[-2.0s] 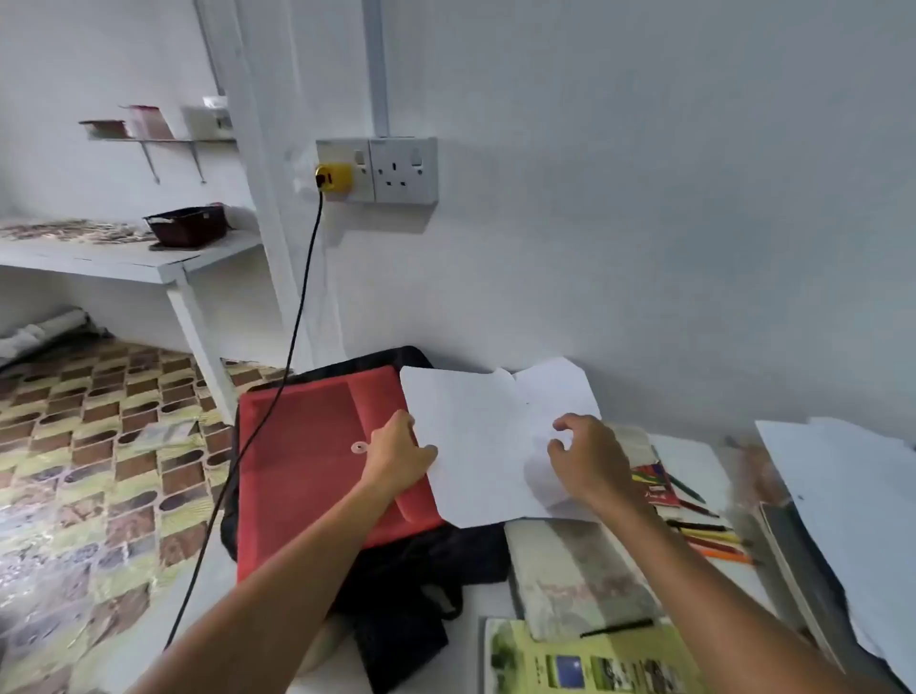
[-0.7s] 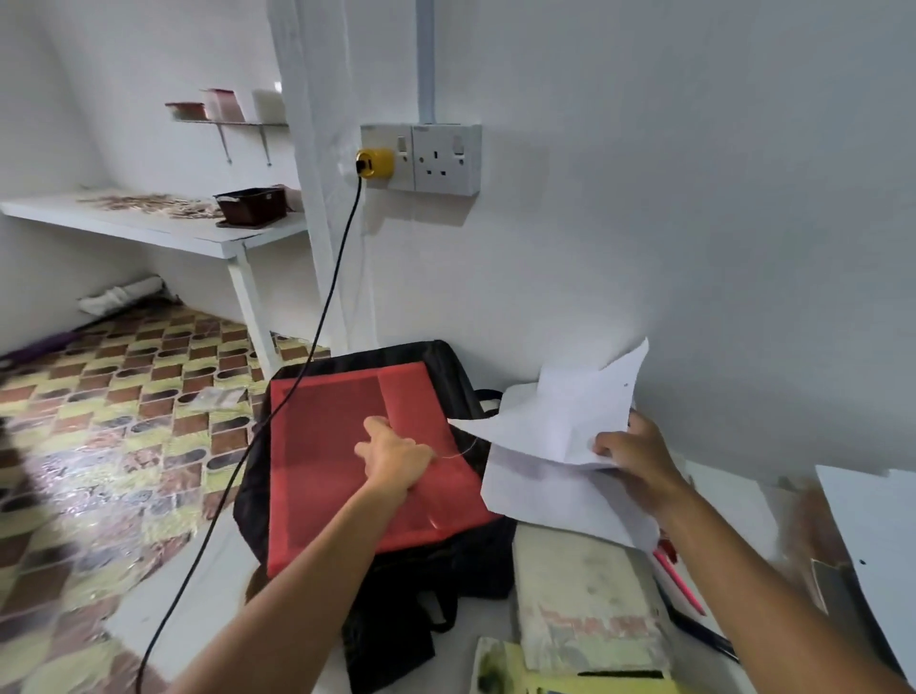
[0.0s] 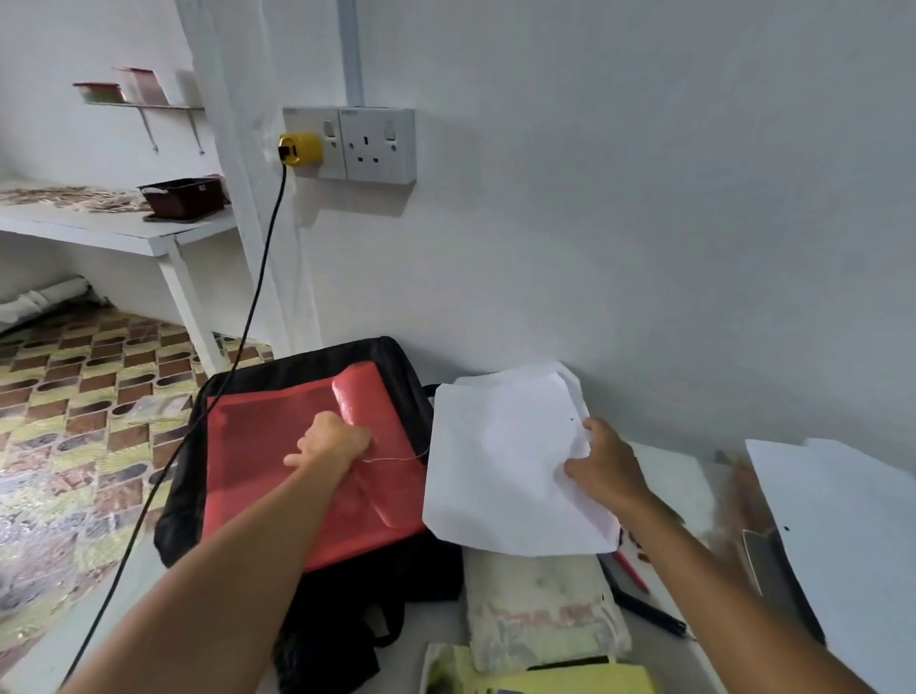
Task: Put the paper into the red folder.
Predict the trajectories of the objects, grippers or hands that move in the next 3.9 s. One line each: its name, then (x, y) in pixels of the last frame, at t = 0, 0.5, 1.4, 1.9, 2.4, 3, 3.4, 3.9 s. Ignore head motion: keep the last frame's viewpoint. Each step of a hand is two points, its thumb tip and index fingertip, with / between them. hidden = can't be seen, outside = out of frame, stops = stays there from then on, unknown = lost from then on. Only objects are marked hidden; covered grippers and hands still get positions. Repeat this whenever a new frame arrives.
red plastic envelope folder: (308, 469) (306, 502) (298, 467) (286, 481) (295, 453) (313, 455) (290, 463) (300, 477)
left hand: (370, 446)/(344, 442) (363, 395)/(363, 393) (405, 492)/(359, 422) (392, 469)/(362, 433) (396, 440)/(358, 418) (311, 431)/(315, 438) (405, 446)/(335, 418) (450, 484)/(373, 436)
right hand: (568, 463)/(581, 427) (398, 426)/(421, 402) (438, 438)/(431, 408) (419, 440)/(410, 423) (432, 401)/(409, 404) (439, 419)/(451, 368) (473, 377)/(465, 367) (551, 461)/(591, 463)

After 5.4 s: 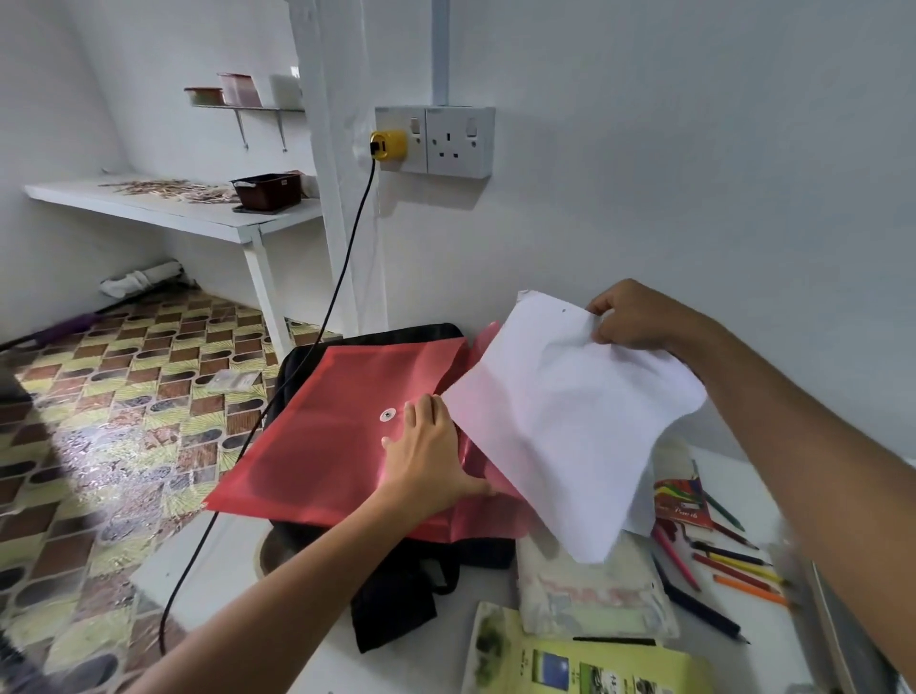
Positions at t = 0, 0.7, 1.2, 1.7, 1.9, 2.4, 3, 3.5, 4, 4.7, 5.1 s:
white paper sheet: (572, 415) (497, 408) (447, 420) (456, 427) (448, 429) (375, 426) (352, 428) (370, 429) (363, 430) (363, 425) (361, 423)
white paper sheet: hidden (568, 425) (568, 425) (568, 425) (568, 425) (568, 425) (568, 425) (570, 378) (496, 386) (540, 397) (524, 361)
left hand: (505, 494)/(443, 409) (435, 445)/(441, 404) (434, 445)/(427, 377) (432, 440)/(424, 382) (427, 443)/(421, 381) (434, 438)/(431, 376) (486, 459)/(423, 388) (503, 474)/(436, 390) (462, 449)/(441, 428) (502, 476)/(431, 387) (496, 478)/(423, 384)
right hand: (608, 341)/(590, 342) (508, 406)/(512, 388) (455, 403)/(459, 382) (489, 412)/(480, 385) (475, 425)/(470, 401) (455, 425)/(466, 437) (583, 375)/(590, 361) (590, 346)/(596, 356) (555, 369)/(546, 361) (567, 368)/(586, 343) (568, 356)/(592, 337)

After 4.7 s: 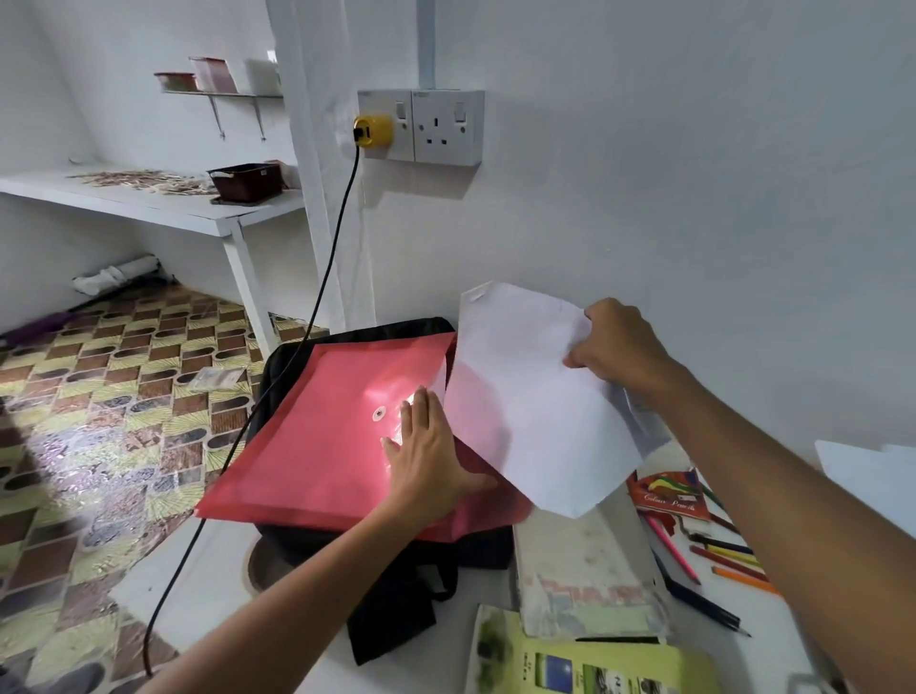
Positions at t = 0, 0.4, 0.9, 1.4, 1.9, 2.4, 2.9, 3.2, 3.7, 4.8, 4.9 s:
red plastic envelope folder: (355, 434) (357, 435) (365, 435) (364, 436) (360, 434) (362, 436) (367, 436) (377, 437) (397, 435) (614, 470) (632, 472)
white paper sheet: (544, 398) (525, 359) (506, 391) (489, 388) (485, 384) (487, 418) (459, 432) (451, 430) (400, 421) (773, 519) (799, 544)
left hand: (500, 475)/(424, 384) (493, 477)/(416, 382) (458, 471)/(429, 385) (450, 464)/(424, 385) (422, 436)/(418, 379) (436, 423)/(427, 385) (445, 428)/(444, 396) (446, 436)/(435, 376) (456, 434)/(445, 374) (704, 500)/(680, 414) (704, 495)/(701, 437)
right hand: (564, 362)/(583, 336) (565, 350)/(588, 330) (558, 346)/(559, 338) (544, 382)/(544, 375) (545, 402)/(539, 396) (550, 414)/(556, 400) (496, 418)/(492, 416) (493, 407)/(489, 406) (468, 425)/(465, 418) outside outside

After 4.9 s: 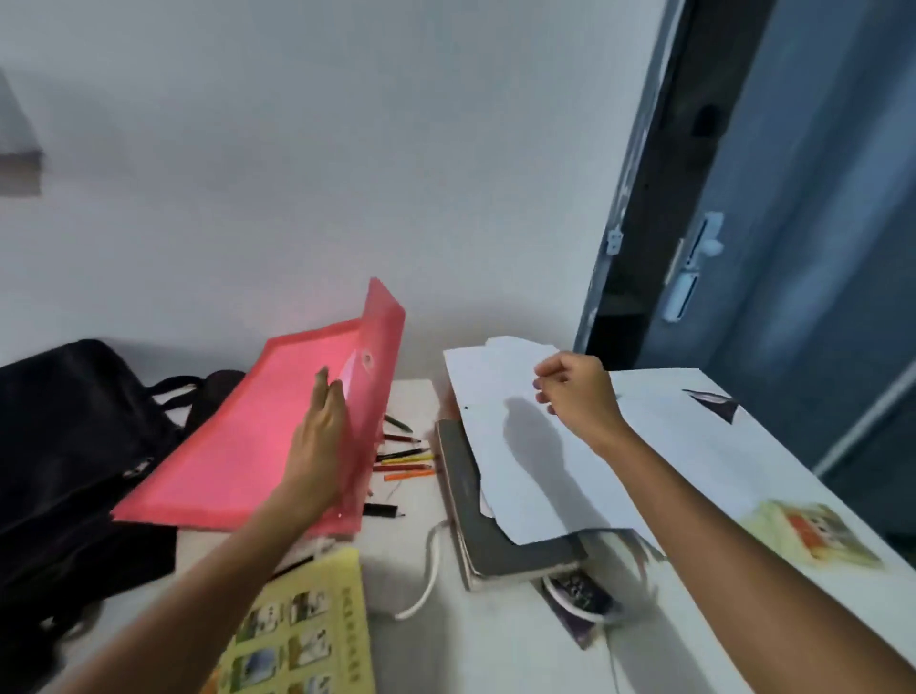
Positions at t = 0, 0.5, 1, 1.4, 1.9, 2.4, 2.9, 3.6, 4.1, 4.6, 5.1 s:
red plastic envelope folder: (272, 432) (341, 440) (345, 434) (344, 435) (347, 437) (342, 439) (334, 443) stops
white paper sheet: (272, 436) (341, 436) hidden hidden hidden hidden hidden hidden hidden hidden hidden
white paper sheet: (530, 444) (544, 447) (538, 446) (530, 454) (546, 342) (511, 325) (547, 436) (516, 427) (475, 407) (457, 421) (454, 407)
left hand: (338, 427)/(332, 380) (456, 450)/(399, 425) (474, 463)/(401, 400) (474, 474)/(401, 402) (475, 478)/(405, 403) (472, 482)/(402, 406) (467, 482)/(399, 408) (458, 480)/(395, 412) (412, 492)/(385, 409) (379, 484)/(375, 410) (373, 484)/(377, 412)
right hand: (551, 383)/(536, 379) (587, 440)/(612, 422) (559, 425)/(592, 410) (536, 422)/(573, 411) (571, 310)/(567, 302) (541, 295)/(539, 288) (536, 362)/(528, 351) (514, 357)/(507, 349) (504, 350)/(510, 353) (497, 358)/(496, 361) (504, 364)/(504, 370)

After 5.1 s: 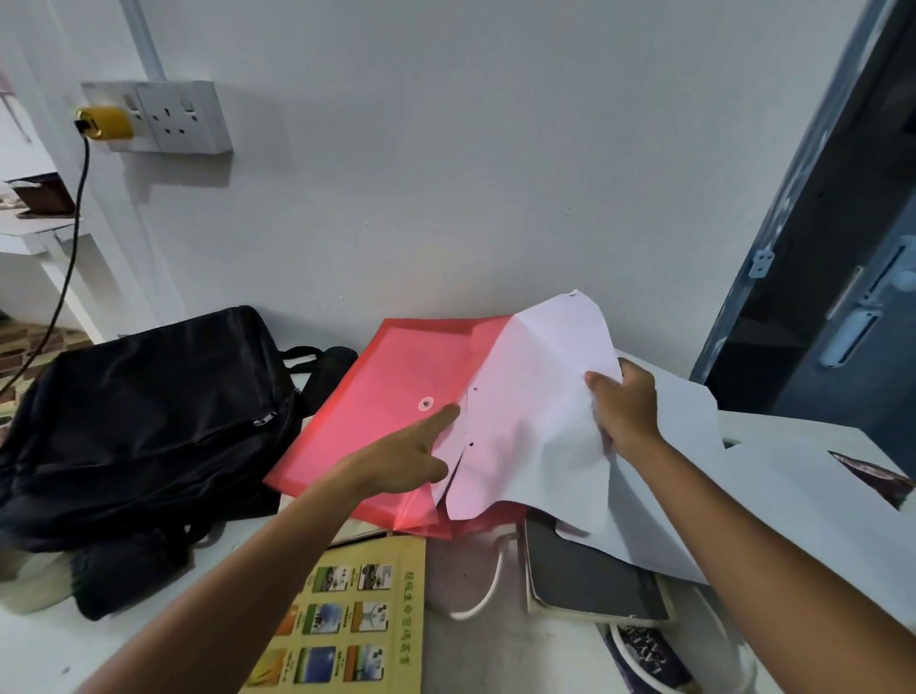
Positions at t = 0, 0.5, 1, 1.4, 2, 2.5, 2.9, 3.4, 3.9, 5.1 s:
red plastic envelope folder: (408, 422) (406, 421) (423, 422) (431, 417) (441, 424) (438, 425) (446, 421) stops
white paper sheet: (532, 415) (521, 413) (508, 429) (506, 409) (469, 424) (453, 412) (451, 414) (456, 419) (455, 419) hidden
left hand: (439, 473)/(455, 405) (438, 469)/(453, 402) (479, 462)/(471, 390) (465, 457)/(471, 383) (467, 448)/(476, 388) (524, 460)/(481, 384) (553, 488)/(494, 387) (555, 493)/(503, 394) (559, 493)/(504, 391) (561, 500)/(505, 395)
right hand: (593, 380)/(593, 386) (585, 382)/(581, 384) (527, 393)/(542, 377) (535, 402)/(543, 392) (493, 420)/(498, 432) (490, 425)/(497, 443) (680, 457)/(720, 449) (703, 480)/(725, 469) (670, 436)/(667, 429) (685, 427)/(691, 413)

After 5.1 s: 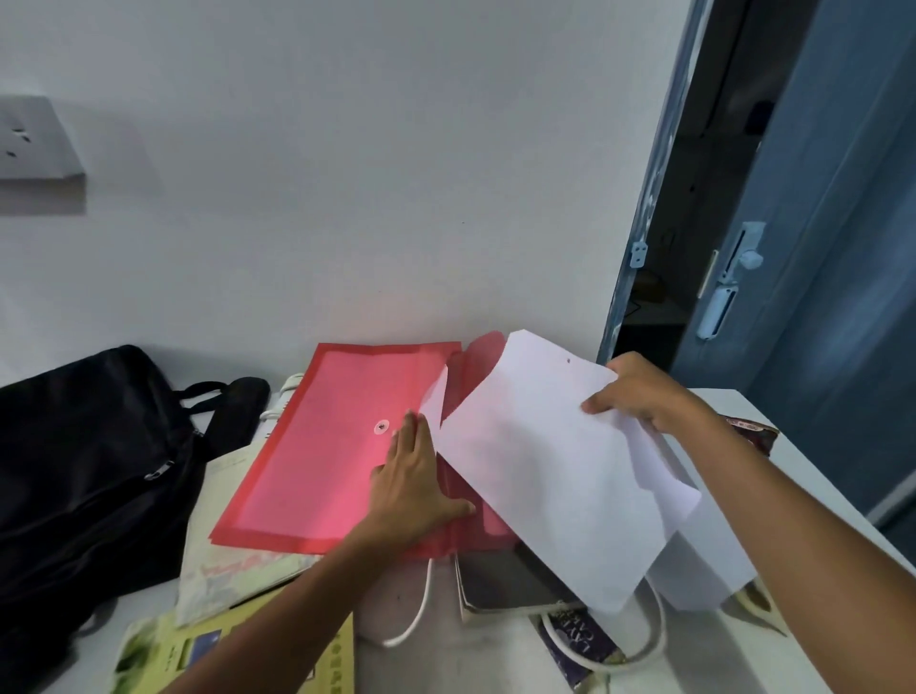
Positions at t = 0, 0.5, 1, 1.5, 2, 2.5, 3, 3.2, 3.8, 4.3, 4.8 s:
red plastic envelope folder: (365, 446) (359, 452) (360, 447) (355, 458) (356, 453) (356, 455) (383, 452) (390, 456) (379, 454) (411, 454) (413, 453)
white paper sheet: (561, 461) (557, 424) (496, 421) (476, 404) (496, 414) (479, 431) (446, 446) (410, 439) (393, 447) (413, 447) (416, 446)
left hand: (482, 501)/(419, 406) (470, 509)/(407, 406) (472, 501)/(415, 403) (419, 489)/(413, 413) (413, 480)/(414, 412) (418, 480)/(411, 414) (451, 478)/(425, 405) (457, 477)/(434, 407) (479, 491)/(420, 409) (525, 491)/(464, 413) (521, 497)/(461, 412)
right hand: (585, 412)/(588, 399) (582, 376)/(586, 360) (546, 390)/(549, 386) (512, 409)/(516, 403) (538, 425)/(533, 410) (509, 433)/(518, 413) (469, 445)/(465, 448) (428, 442)/(425, 456) (620, 421)/(615, 412) (664, 479)/(687, 468) (617, 443)/(608, 423)

